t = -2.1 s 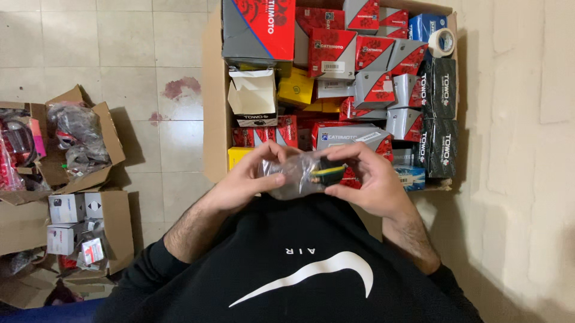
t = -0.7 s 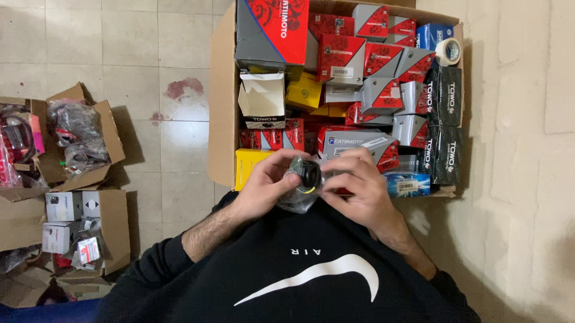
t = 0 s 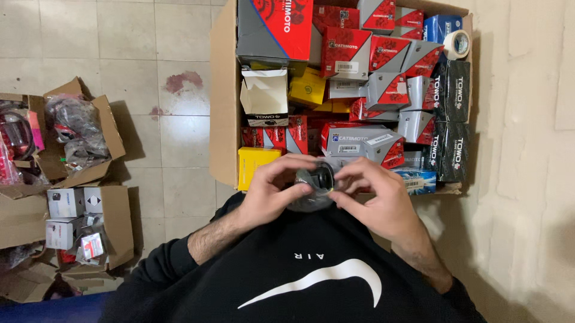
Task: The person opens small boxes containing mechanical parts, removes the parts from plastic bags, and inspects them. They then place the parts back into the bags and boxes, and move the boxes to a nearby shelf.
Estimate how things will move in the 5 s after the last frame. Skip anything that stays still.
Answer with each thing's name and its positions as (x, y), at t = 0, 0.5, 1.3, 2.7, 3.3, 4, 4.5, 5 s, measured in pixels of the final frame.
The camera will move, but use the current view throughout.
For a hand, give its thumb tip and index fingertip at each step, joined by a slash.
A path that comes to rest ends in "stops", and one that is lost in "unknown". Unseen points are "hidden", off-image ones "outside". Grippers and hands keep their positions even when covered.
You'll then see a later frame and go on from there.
black mechanical part in clear plastic bag: (315, 182) (320, 178) (290, 180) (301, 193) (314, 165) (294, 151) (287, 155) (280, 159)
small black and white TOWO box: (266, 105) (266, 105) (266, 105) (266, 105) (266, 105) (286, 158) (287, 165) (274, 166)
left hand: (314, 191)/(316, 168) (299, 161)/(303, 158) (285, 174)/(294, 175) (310, 213)/(287, 173) (254, 132)/(250, 123) (272, 174)/(276, 155) (281, 183)/(285, 159) (262, 177)/(268, 152)
right hand: (329, 193)/(333, 175) (326, 181)/(342, 164) (298, 178)/(293, 168) (304, 213)/(297, 167) (335, 147)/(304, 152) (296, 178)/(289, 141) (290, 176)/(285, 164) (287, 184)/(298, 150)

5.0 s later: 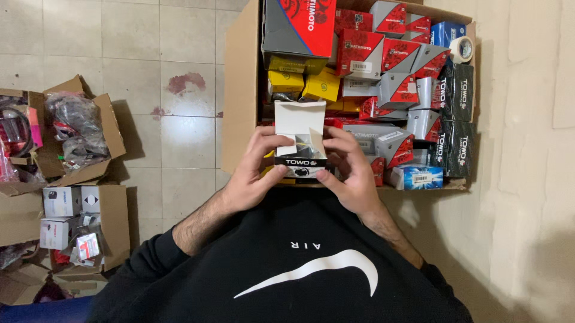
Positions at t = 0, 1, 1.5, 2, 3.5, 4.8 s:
small black and white TOWO box: (300, 154) (258, 170) (264, 187) (282, 204) (30, 176) outside
left hand: (286, 165)/(292, 142) (251, 168)/(257, 143) (254, 173)/(264, 161) (284, 199)/(279, 181) (75, 192)/(49, 158) outside
right hand: (312, 172)/(321, 140) (239, 194)/(258, 152) (252, 207)/(259, 173) (275, 219)/(274, 186) (33, 209)/(36, 162) outside

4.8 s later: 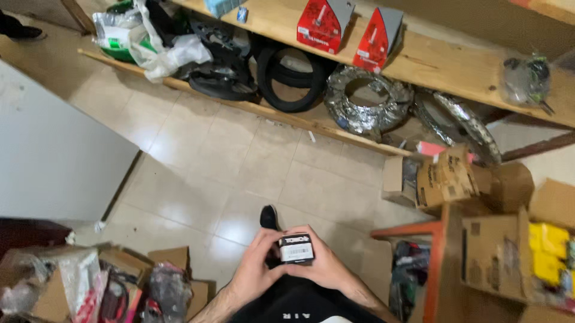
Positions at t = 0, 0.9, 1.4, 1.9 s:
small black and white TOWO box: (296, 248) (285, 43) outside outside
left hand: (296, 269)/(287, 237) (283, 49)/(278, 26) outside outside
right hand: (282, 270)/(289, 234) (281, 49)/(282, 41) outside outside

